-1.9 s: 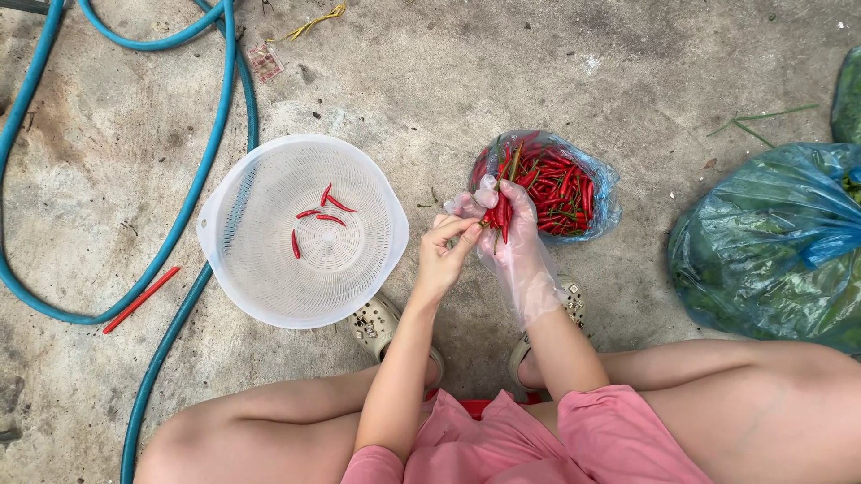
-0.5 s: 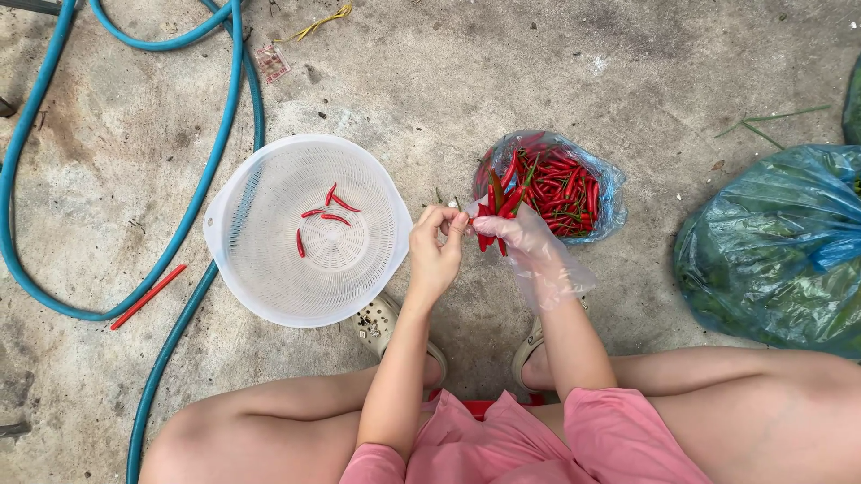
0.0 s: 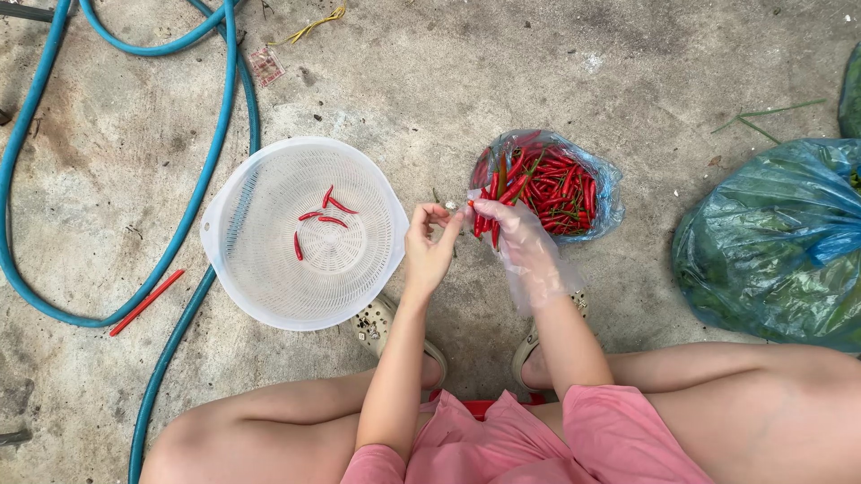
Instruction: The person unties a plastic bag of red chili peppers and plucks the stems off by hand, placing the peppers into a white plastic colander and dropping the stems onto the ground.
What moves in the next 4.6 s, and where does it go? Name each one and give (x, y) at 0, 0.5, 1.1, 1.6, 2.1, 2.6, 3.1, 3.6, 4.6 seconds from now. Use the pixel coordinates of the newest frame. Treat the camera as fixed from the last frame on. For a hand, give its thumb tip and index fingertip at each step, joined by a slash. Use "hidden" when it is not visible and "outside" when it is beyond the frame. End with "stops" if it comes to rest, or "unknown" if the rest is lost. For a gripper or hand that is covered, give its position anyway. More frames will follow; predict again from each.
bunch of red chili peppers: (495, 204) (400, 195) (381, 213) (461, 223) (487, 221) (473, 221) (464, 233) (495, 207) (478, 214)
dark green-brown chili pepper: (502, 175) (395, 174) (369, 204) (460, 207) hidden hidden hidden (503, 179) (483, 183)
left hand: (460, 216)/(446, 215) (390, 222)/(377, 212) (345, 222)/(341, 213) (428, 217)/(434, 218) (440, 206)/(446, 216) (433, 233)/(433, 225) (432, 213)/(440, 212) (450, 228)/(450, 220) (408, 228)/(403, 230)
right hand: (482, 201)/(472, 198) (378, 205)/(377, 208) (364, 235)/(365, 230) (444, 233)/(448, 235) (471, 233)/(469, 232) (454, 237)/(450, 233) (448, 250)/(444, 243) (479, 200)/(472, 202) (461, 200)/(442, 208)

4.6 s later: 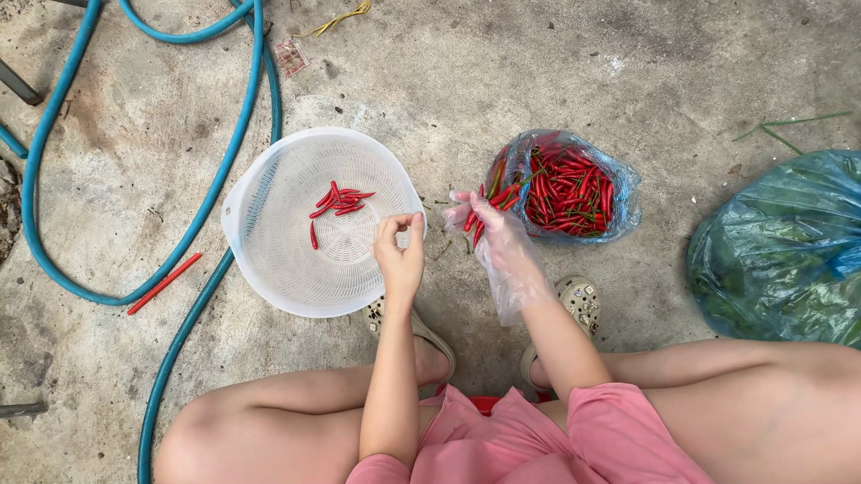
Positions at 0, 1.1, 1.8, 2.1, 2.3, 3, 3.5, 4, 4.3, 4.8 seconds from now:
bunch of red chili peppers: (491, 207) (499, 206) (510, 200) (485, 218) (475, 221) (496, 205) (502, 196) (508, 194) (476, 225) (393, 225)
dark green-brown chili pepper: (498, 176) (500, 181) (520, 173) (475, 202) (460, 215) (505, 181) (506, 177) (482, 192) (467, 201) (379, 210)
left hand: (420, 217)/(415, 219) (473, 225)/(470, 222) (453, 217)/(458, 214) (463, 211)/(452, 190) (480, 217)/(465, 203) (444, 208)/(445, 202) (472, 219)/(468, 214) (443, 208)/(455, 210) (456, 218)/(462, 212) (381, 229)/(374, 220)
right hand: (475, 193)/(455, 200) (479, 200)/(463, 197) (494, 192)/(485, 200) (462, 219)/(462, 221) (454, 234)/(464, 239) (476, 195)/(475, 200) (483, 191)/(480, 197) (499, 194)/(486, 203) (460, 233)/(452, 228) (381, 243)/(387, 240)

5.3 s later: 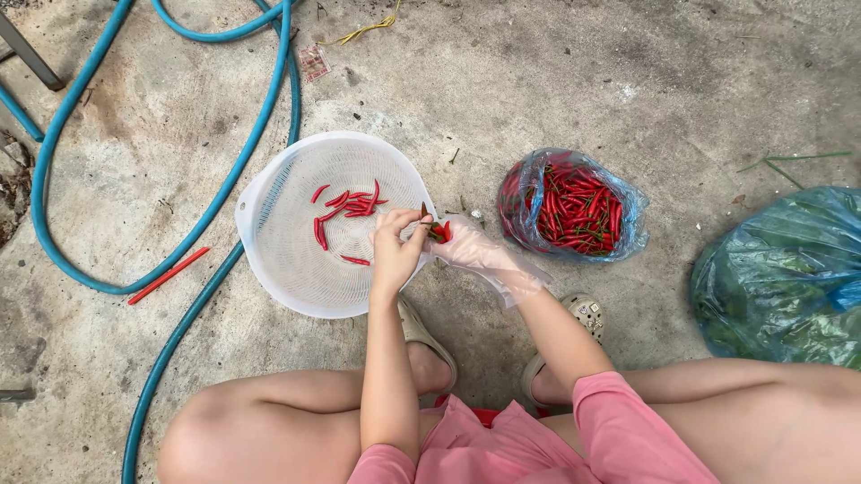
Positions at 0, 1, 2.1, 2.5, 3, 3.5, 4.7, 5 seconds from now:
bunch of red chili peppers: (439, 231) (526, 209) (442, 227) (476, 237) (505, 247) (490, 236) (529, 207) (529, 207)
dark green-brown chili pepper: (425, 212) (490, 212) (331, 218) stops
left hand: (429, 224)/(425, 218) (483, 229)/(480, 224) (422, 212)/(414, 216) (445, 222)/(456, 226) (464, 209)/(468, 220) (486, 222)/(481, 222) (507, 246)/(502, 243) (510, 243)/(508, 236)
right hand: (423, 246)/(427, 242) (522, 192)/(508, 197) (419, 232)/(414, 226) (459, 244)/(449, 244) (493, 260)/(486, 266) (481, 244)/(478, 253) (562, 171)/(540, 185) (556, 171)/(541, 187)

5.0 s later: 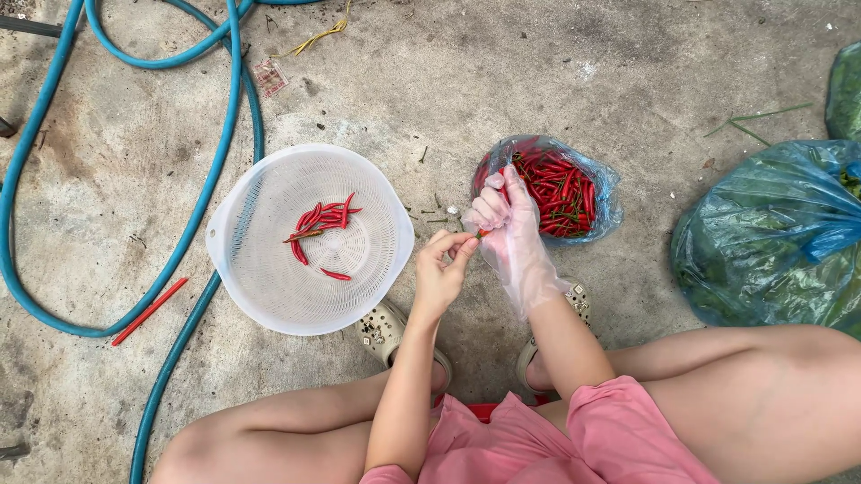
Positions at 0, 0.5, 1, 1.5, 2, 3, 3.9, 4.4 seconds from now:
bunch of red chili peppers: (498, 202) (494, 202) (348, 215) (309, 248) stops
bunch of red chili peppers: hidden hidden hidden hidden hidden (550, 189) (553, 184) (574, 177)
left hand: (477, 243)/(474, 237) (461, 248)/(463, 242) (445, 248)/(443, 241) (520, 259)/(517, 227) (508, 261)/(519, 251) (507, 247)/(511, 242) (513, 245)/(526, 239) (497, 232)/(500, 222)
right hand: (514, 165)/(500, 184) (510, 160)/(505, 184) (340, 216)/(356, 209) (561, 193)/(591, 184) (538, 213)/(568, 174) (545, 213)/(548, 182) (544, 204)/(547, 195) (563, 194)/(564, 183)

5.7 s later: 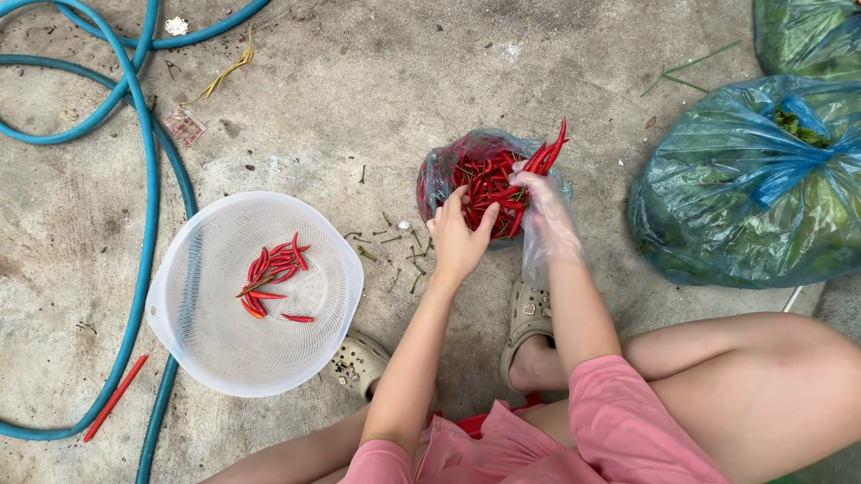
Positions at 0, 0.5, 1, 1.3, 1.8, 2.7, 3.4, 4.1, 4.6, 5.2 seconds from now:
bunch of red chili peppers: (534, 168) (529, 178) (528, 181) (519, 184) (514, 185) (432, 240) (411, 251) (424, 273) (440, 248) (430, 248)
left hand: (494, 210)/(464, 188) (488, 207)/(484, 200) (452, 202)/(451, 197) (483, 190)/(480, 185) (470, 189)/(465, 182) (404, 269)/(392, 265) (378, 259)/(387, 257) (411, 284)/(406, 281) (379, 270)/(381, 276) (413, 260)/(409, 249)
right hand: (517, 180)/(518, 168) (507, 187)/(509, 176) (511, 181)/(511, 176) (499, 181)/(495, 176) (489, 191)/(493, 179) (414, 265)/(412, 248) (390, 276)/(393, 257) (419, 305)/(425, 280) (423, 267)/(413, 250) (412, 260)/(401, 248)

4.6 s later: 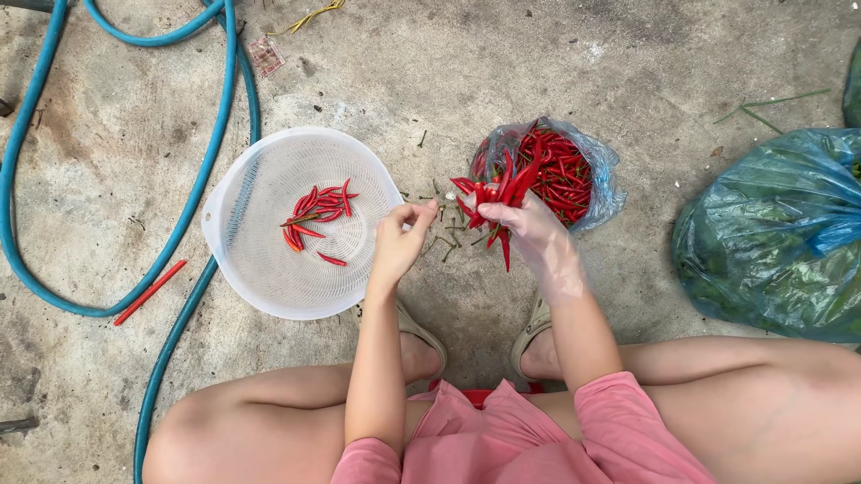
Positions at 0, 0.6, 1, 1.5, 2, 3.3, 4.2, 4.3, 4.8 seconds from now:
left hand: (431, 210)/(428, 219) (463, 211)/(461, 200) (369, 204)/(354, 198) (480, 215)/(473, 208) (467, 214)/(465, 216) (470, 213)/(469, 206) (430, 197)/(431, 193) (435, 193)/(435, 187) (451, 196)/(456, 206)
right hand: (480, 209)/(472, 194) (474, 197)/(463, 186) (479, 181)/(466, 179) (482, 183)/(468, 182) (503, 175)/(480, 185) (488, 182)/(464, 190) (490, 185)/(470, 187) (484, 185)/(464, 186) (489, 179)/(471, 186)

